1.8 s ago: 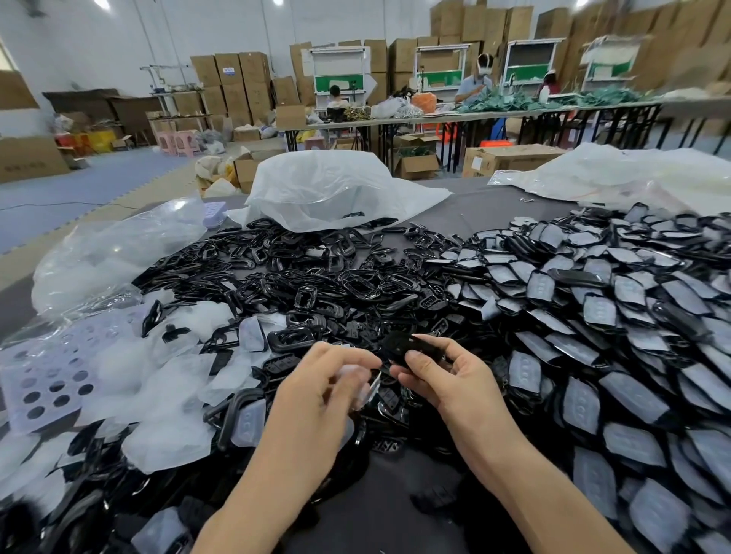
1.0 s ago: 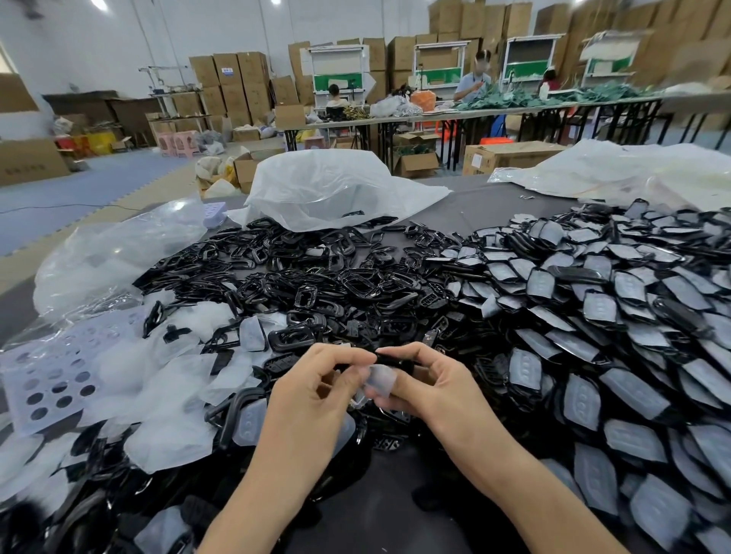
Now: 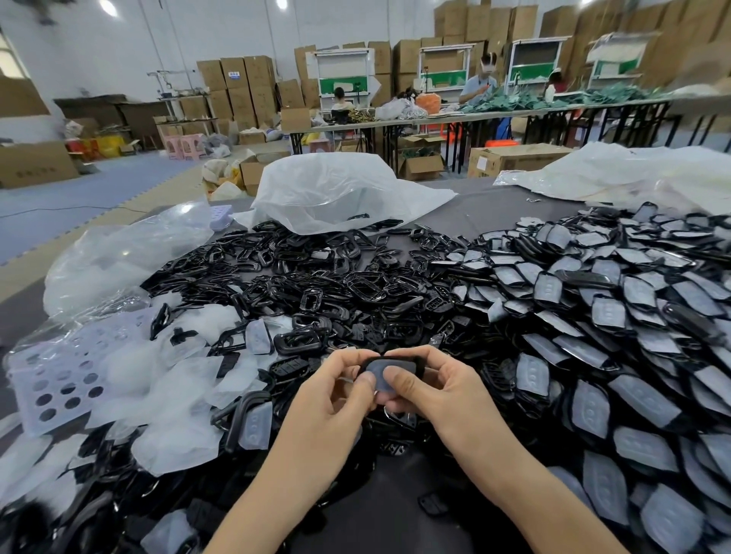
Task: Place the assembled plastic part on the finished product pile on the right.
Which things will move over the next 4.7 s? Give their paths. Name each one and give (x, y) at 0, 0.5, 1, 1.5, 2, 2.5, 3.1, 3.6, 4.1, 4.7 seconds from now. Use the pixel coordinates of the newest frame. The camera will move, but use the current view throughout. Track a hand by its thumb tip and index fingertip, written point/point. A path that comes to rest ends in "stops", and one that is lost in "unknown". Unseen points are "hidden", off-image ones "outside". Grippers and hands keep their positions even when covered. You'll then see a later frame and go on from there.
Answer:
black key fob shell: (397, 370) (398, 375) (399, 366) (396, 366) (399, 363) (404, 370) (405, 394) (424, 378) (413, 385) (398, 349)
translucent plastic cover: (388, 375) (390, 378) (388, 368) (387, 368) (390, 366) (396, 373) (403, 395) (424, 378) (412, 385) (402, 350)
left hand: (370, 375)/(382, 363) (375, 378)/(396, 364) (358, 370)/(386, 353) (375, 371)/(385, 373) (375, 374)/(389, 369) (380, 379)/(396, 364) (385, 378)/(410, 353) (411, 435)/(449, 413) (381, 374)/(394, 357) (362, 364)/(376, 343)
right hand: (386, 372)/(384, 360) (385, 373)/(390, 375) (393, 368)/(390, 357) (391, 368)/(379, 354) (393, 361)/(383, 352) (389, 364)/(390, 363) (391, 379)/(407, 380) (413, 353)/(437, 365) (398, 356)/(421, 373) (418, 356)/(398, 331)

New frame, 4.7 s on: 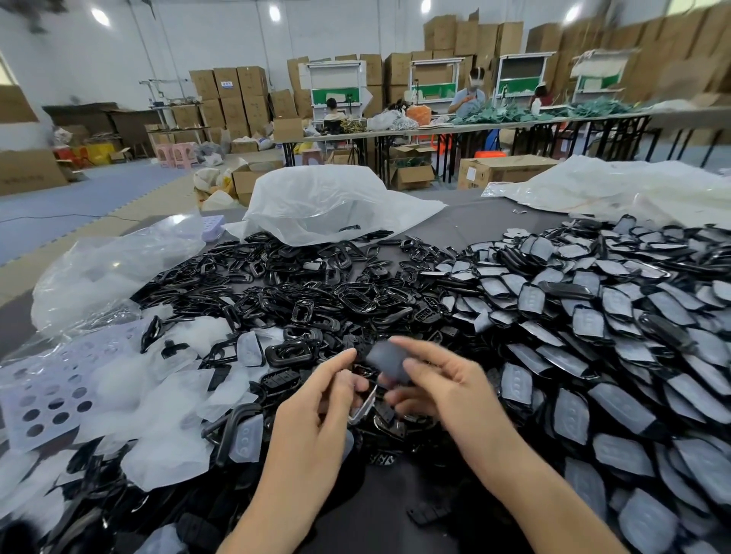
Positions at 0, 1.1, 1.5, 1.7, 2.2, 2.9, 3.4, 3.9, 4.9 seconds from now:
black key fob frame: hidden hidden hidden hidden hidden (422, 357) (397, 364) (393, 362) (370, 378)
black button insert: hidden hidden hidden hidden (342, 355) (341, 352) (328, 351) (334, 357) (365, 377)
translucent plastic cover: hidden hidden hidden (377, 381) (397, 362) (380, 395) stops
left hand: (350, 374)/(364, 353) (352, 367)/(346, 342) (372, 392)/(368, 379) (365, 388)/(365, 370) (337, 366)/(341, 366) (339, 371)/(340, 358) (326, 365)/(336, 328) (335, 366)/(324, 349) (360, 373)/(362, 357)
right hand: (406, 366)/(386, 341) (373, 384)/(379, 337) (368, 383)/(355, 358) (376, 370)/(365, 359) (406, 344)/(400, 335) (428, 338)/(420, 320) (410, 351)/(403, 338) (404, 355)/(401, 344) (384, 353)/(351, 355)

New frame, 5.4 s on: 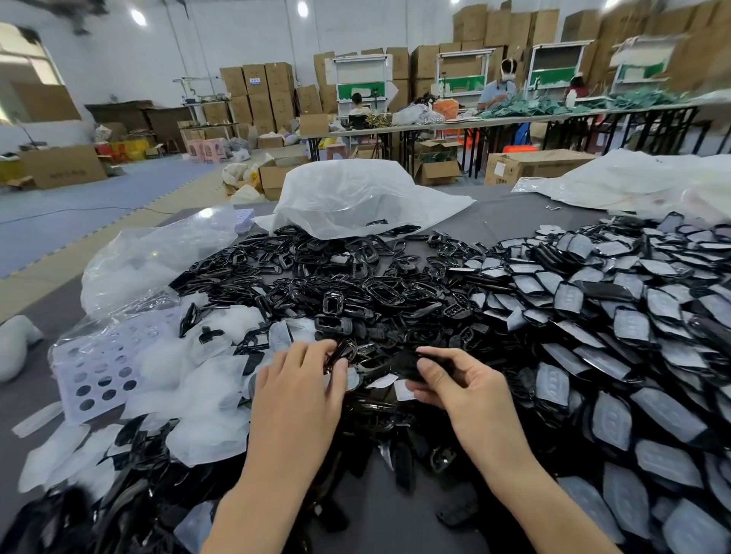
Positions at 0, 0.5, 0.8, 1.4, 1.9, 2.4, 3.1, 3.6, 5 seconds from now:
black key fob frame: (413, 366) (427, 357) (425, 357) (409, 354) (389, 367) (404, 370) (416, 375) (420, 393) (410, 385)
black button insert: (410, 363) (423, 355) (422, 355) (405, 352) hidden hidden hidden hidden hidden
translucent plastic cover: hidden (359, 366) (370, 359) (407, 388) (390, 368) (399, 371) (410, 376) (419, 394) (410, 383)
left hand: (345, 365)/(336, 350) (349, 362)/(357, 364) (365, 353)/(371, 354) (394, 370)/(400, 369) (375, 356)/(380, 343) (391, 370)/(392, 360) (397, 376)/(409, 378) (404, 381)/(425, 368) (388, 376)/(395, 375)
right hand: (418, 363)/(412, 351) (431, 353)/(426, 342) (430, 353)/(424, 344) (419, 369)/(412, 351) (409, 359)/(388, 345) (414, 364)/(402, 352) (413, 367)/(411, 362) (407, 380)/(419, 382) (401, 395)/(403, 370)

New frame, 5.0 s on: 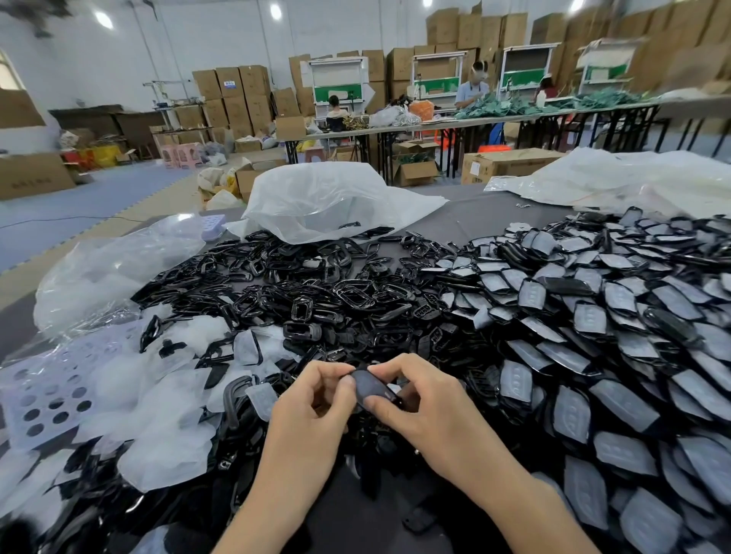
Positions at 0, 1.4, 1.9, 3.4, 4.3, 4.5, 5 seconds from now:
black key fob frame: hidden hidden hidden (403, 369) (411, 343) (397, 357) (381, 369)
black button insert: hidden hidden hidden hidden (326, 362) (343, 368) (349, 363)
translucent plastic cover: hidden (382, 390) (365, 374) hidden hidden hidden hidden
left hand: (352, 382)/(357, 381) (406, 491)/(398, 434) (355, 422)/(355, 378) (327, 362)/(330, 336) (332, 369)/(337, 354) (344, 370)/(341, 362) (345, 366)/(350, 351)
right hand: (363, 401)/(364, 375) (452, 315)/(438, 290) (379, 371)/(372, 363) (393, 341)/(375, 334) (431, 315)/(397, 318) (402, 329)/(393, 346) (388, 350)/(362, 337)

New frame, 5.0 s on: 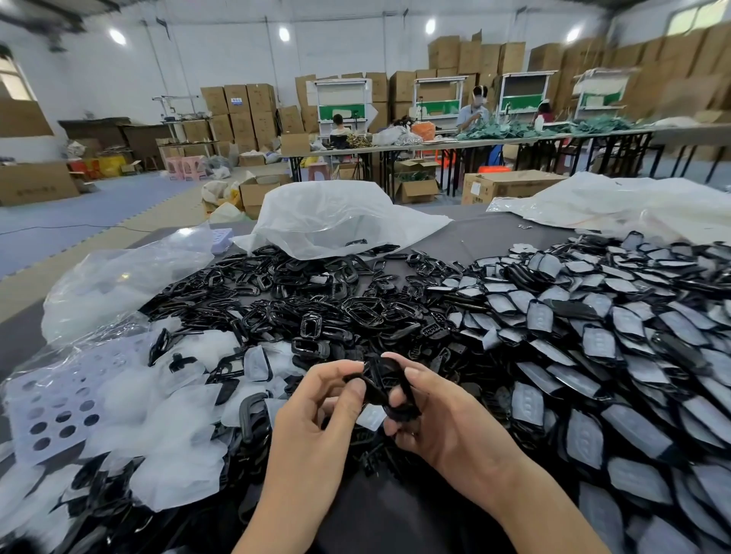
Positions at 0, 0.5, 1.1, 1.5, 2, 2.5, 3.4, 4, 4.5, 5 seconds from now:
black key fob frame: (396, 390) (385, 398) (373, 396) (373, 399) (373, 397) (384, 381) (394, 374) (405, 366) (404, 367) (383, 380)
black button insert: (365, 383) (372, 385) (370, 394) (369, 397) (371, 395) (380, 380) (392, 372) (401, 364) (401, 365) (379, 378)
translucent plastic cover: (372, 416) (372, 416) (372, 416) (372, 416) (372, 416) (372, 416) (372, 406) (354, 398) (377, 396) (384, 407)
left hand: (361, 386)/(368, 371) (363, 383)/(361, 378) (363, 396)/(377, 377) (363, 400)/(374, 385) (362, 401)/(375, 382) (361, 393)/(371, 368) (382, 400)/(374, 407) (349, 379)/(366, 373) (371, 402)/(392, 378) (371, 396)/(370, 393)
right hand: (403, 370)/(377, 356) (389, 381)/(378, 374) (384, 384)/(365, 375) (372, 400)/(370, 384) (377, 402)/(373, 385) (394, 386)/(397, 379) (400, 382)/(398, 365) (409, 377)/(412, 364) (412, 373)/(416, 362) (388, 389)/(388, 379)

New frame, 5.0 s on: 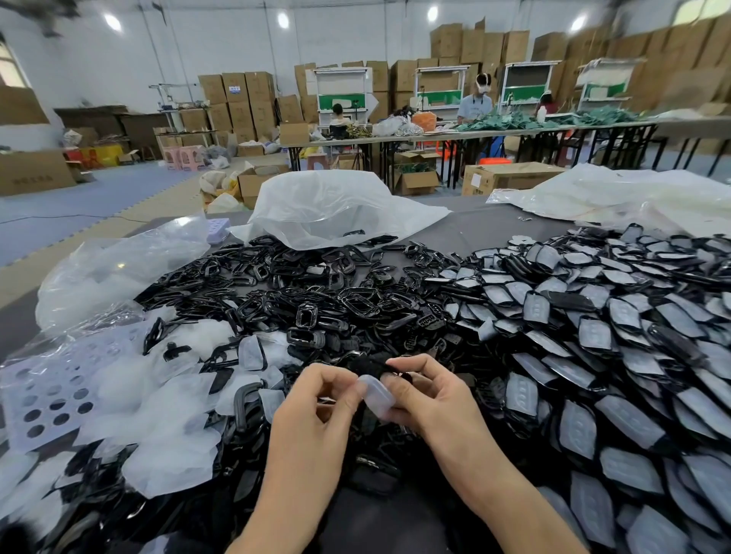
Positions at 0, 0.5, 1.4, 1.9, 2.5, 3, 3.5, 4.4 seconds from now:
black key fob frame: (377, 369) (368, 380) (388, 383) (386, 388) (387, 390) (384, 380) (388, 386) (417, 387)
translucent plastic cover: (376, 395) (364, 383) (384, 386) (381, 389) (382, 391) (377, 383) (383, 387) (417, 388)
left hand: (364, 385)/(363, 381) (352, 380)/(351, 370) (351, 384)/(373, 372) (356, 392)/(374, 372) (363, 390)/(372, 378) (360, 389)/(369, 381) (365, 393)/(377, 383) (411, 452)/(441, 422)
right hand: (381, 378)/(382, 368) (376, 379)/(368, 370) (376, 386)/(383, 369) (370, 388)/(372, 373) (373, 383)/(374, 374) (382, 379)/(375, 365) (380, 379)/(378, 374) (407, 366)/(430, 379)

